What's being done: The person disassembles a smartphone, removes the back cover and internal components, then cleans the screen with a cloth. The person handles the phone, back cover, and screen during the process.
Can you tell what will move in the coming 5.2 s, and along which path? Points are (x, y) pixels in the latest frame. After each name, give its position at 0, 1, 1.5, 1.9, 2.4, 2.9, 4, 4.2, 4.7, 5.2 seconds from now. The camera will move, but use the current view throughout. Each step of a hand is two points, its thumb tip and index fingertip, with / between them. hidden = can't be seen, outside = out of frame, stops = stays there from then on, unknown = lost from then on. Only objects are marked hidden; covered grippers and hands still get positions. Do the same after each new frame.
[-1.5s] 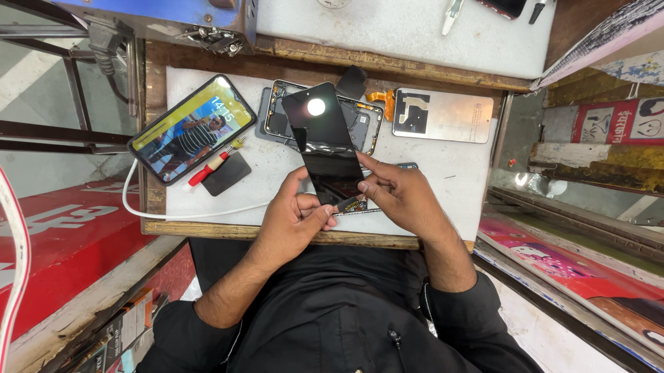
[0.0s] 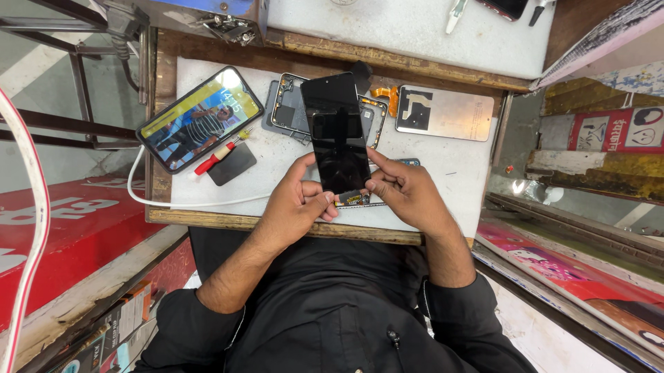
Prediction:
black phone display panel: (336, 135) (340, 136) (340, 136) (341, 137) (342, 137) (357, 134) (388, 144) stops
left hand: (329, 194)/(321, 154) (331, 195)/(324, 155) (332, 196)/(326, 154) (333, 195)/(325, 154) (334, 197)/(327, 156) (339, 195)/(339, 157) (353, 202)/(360, 171) (355, 200)/(359, 167) (383, 199)/(358, 162) (370, 189)/(358, 164)
right hand: (370, 186)/(369, 149) (375, 186)/(371, 149) (375, 186)/(372, 150) (377, 187)/(374, 150) (376, 188)/(374, 151) (427, 126)/(414, 96) (438, 108)/(398, 76) stops

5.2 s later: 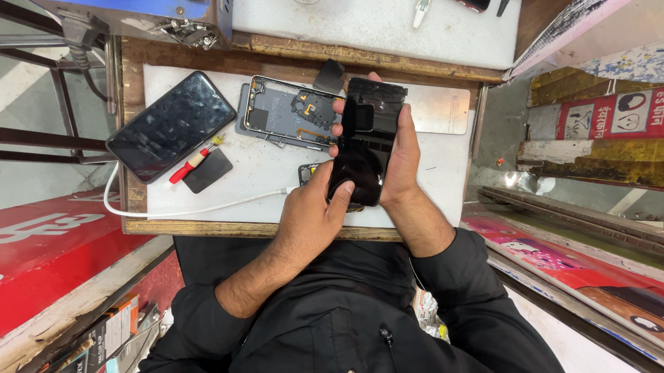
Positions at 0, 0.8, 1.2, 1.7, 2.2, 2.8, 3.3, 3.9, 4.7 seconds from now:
black phone display panel: (366, 140) (362, 126) (357, 137) (367, 139) (366, 145) (362, 149) (370, 144) (363, 138) (363, 116)
left hand: (349, 187)/(337, 163) (432, 138)/(420, 149) (430, 110)/(436, 97) (325, 78)/(321, 58) (325, 189)/(308, 155) (377, 173)/(357, 95) (375, 170)/(341, 102) (444, 114)/(450, 51) (478, 143)/(498, 71)
right hand: (410, 105)/(372, 76) (403, 94)/(371, 59) (402, 97)/(366, 70) (409, 98)/(375, 67) (410, 102)/(373, 74) (398, 102)/(355, 86) (400, 95)/(359, 75) (424, 102)/(373, 73) (427, 93)/(379, 59)

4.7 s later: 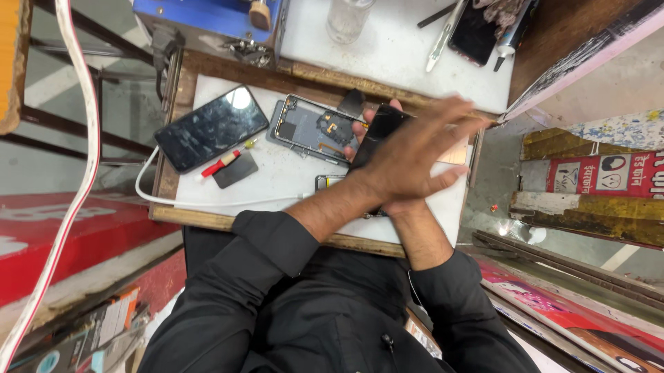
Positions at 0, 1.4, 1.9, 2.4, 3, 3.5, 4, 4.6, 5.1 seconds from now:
black phone display panel: (376, 143) (318, 159) stops
clear spray bottle: (349, 19) (349, 19) (349, 19) (364, 6) (258, 179) (273, 190) (280, 189) (333, 50) outside
left hand: (476, 170)/(494, 113) (314, 210)/(312, 201) (272, 171)/(266, 172) (392, 13)/outside (275, 198)/(251, 149) (285, 207)/(287, 157) (291, 200)/(301, 160) (352, 66)/(329, 1) (321, 119)/(296, 66)
right hand: (434, 127)/(395, 96) (398, 143)/(394, 113) (414, 143)/(412, 134) (423, 133)/(422, 126) (429, 143)/(425, 138) (437, 143)/(433, 138) (436, 143)/(432, 138) (414, 138)/(408, 133) (432, 91)/(433, 75)

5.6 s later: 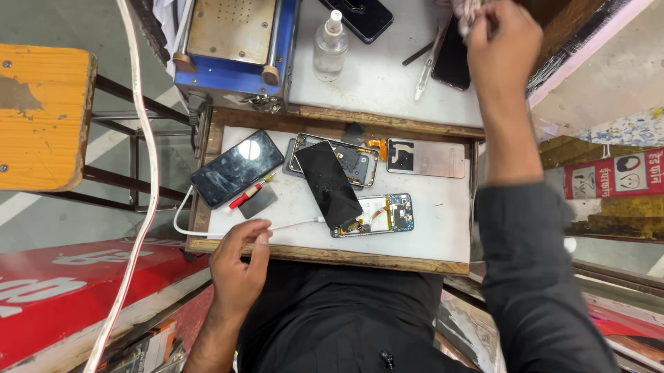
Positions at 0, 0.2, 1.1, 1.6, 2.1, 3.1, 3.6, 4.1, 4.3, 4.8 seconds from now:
black phone display panel: (328, 185) (328, 185) (328, 184) (357, 178) (371, 164) (380, 171) (366, 171) (374, 166) (371, 167) (367, 167)
pink patterned cloth: (470, 15) (321, 193) (290, 219) (322, 207) (366, 187) (367, 182) (369, 189) (349, 204) (339, 188) (349, 198)
left hand: (265, 235)/(266, 219) (303, 256)/(291, 224) (320, 213)/(319, 200) (349, 197)/(342, 176) (380, 195)/(388, 175) (354, 176)/(366, 153) (369, 178)/(376, 159) (372, 230)/(379, 210) (351, 203)/(360, 183) (377, 213)/(386, 197)
right hand: (471, 12)/(471, 7) (366, 208)/(361, 196) (348, 210)/(347, 182) (382, 142)/(345, 127) (396, 137)/(358, 122) (404, 143)/(371, 120) (400, 144)/(358, 127) (410, 141)/(374, 118) (406, 144)/(366, 122) (413, 139)/(363, 121)

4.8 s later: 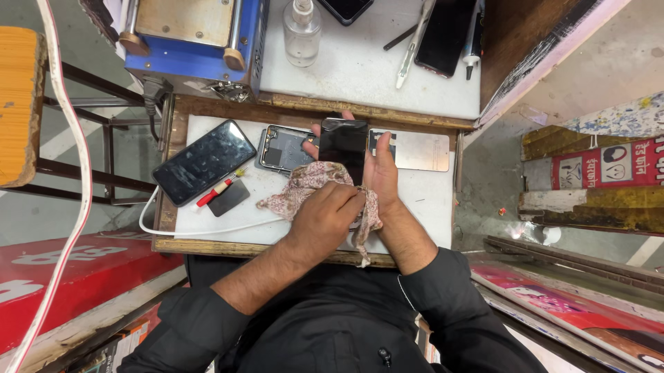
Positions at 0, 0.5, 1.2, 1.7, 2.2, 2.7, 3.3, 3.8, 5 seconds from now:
black phone display panel: (342, 161) (342, 177) (345, 154) (350, 180) (339, 173) (339, 174) (336, 186) (340, 186) (349, 181)
pink patterned cloth: (322, 194) (326, 171) (336, 195) (332, 169) (393, 42) hidden hidden hidden hidden
left hand: (354, 208)/(363, 192) (324, 149)/(330, 134) (340, 184)/(348, 169) (340, 158)/(346, 140) (368, 91)/(391, 71) (299, 204)/(315, 201) (321, 235)/(331, 213) (324, 242)/(332, 211) (327, 233)/(327, 196)
right hand: (392, 130)/(341, 110) (368, 129)/(329, 113) (379, 122)/(340, 97) (372, 123)/(334, 106) (369, 124)/(323, 123) (373, 136)/(340, 117) (366, 145)/(334, 130) (370, 148)/(338, 130) (384, 142)/(352, 127)

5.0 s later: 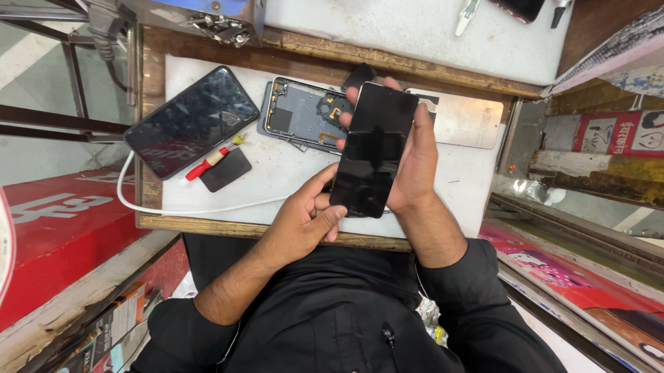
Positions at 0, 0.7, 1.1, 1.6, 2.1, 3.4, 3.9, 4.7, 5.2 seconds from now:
black phone display panel: (373, 150) (398, 132) (397, 132) (396, 131) (397, 132) (377, 111) (365, 107) stops
left hand: (343, 209)/(343, 163) (360, 197)/(358, 154) (358, 188)/(356, 150) (355, 186)/(355, 147) (354, 186)/(353, 150) (353, 175)/(350, 151) stops
right hand: (425, 105)/(385, 80) (456, 93)/(424, 64) (455, 92)/(418, 64) (455, 92)/(417, 64) (458, 93)/(420, 63) (470, 100)/(471, 64) (381, 185)/(403, 137) (379, 180)/(403, 136) (380, 179)/(404, 133)

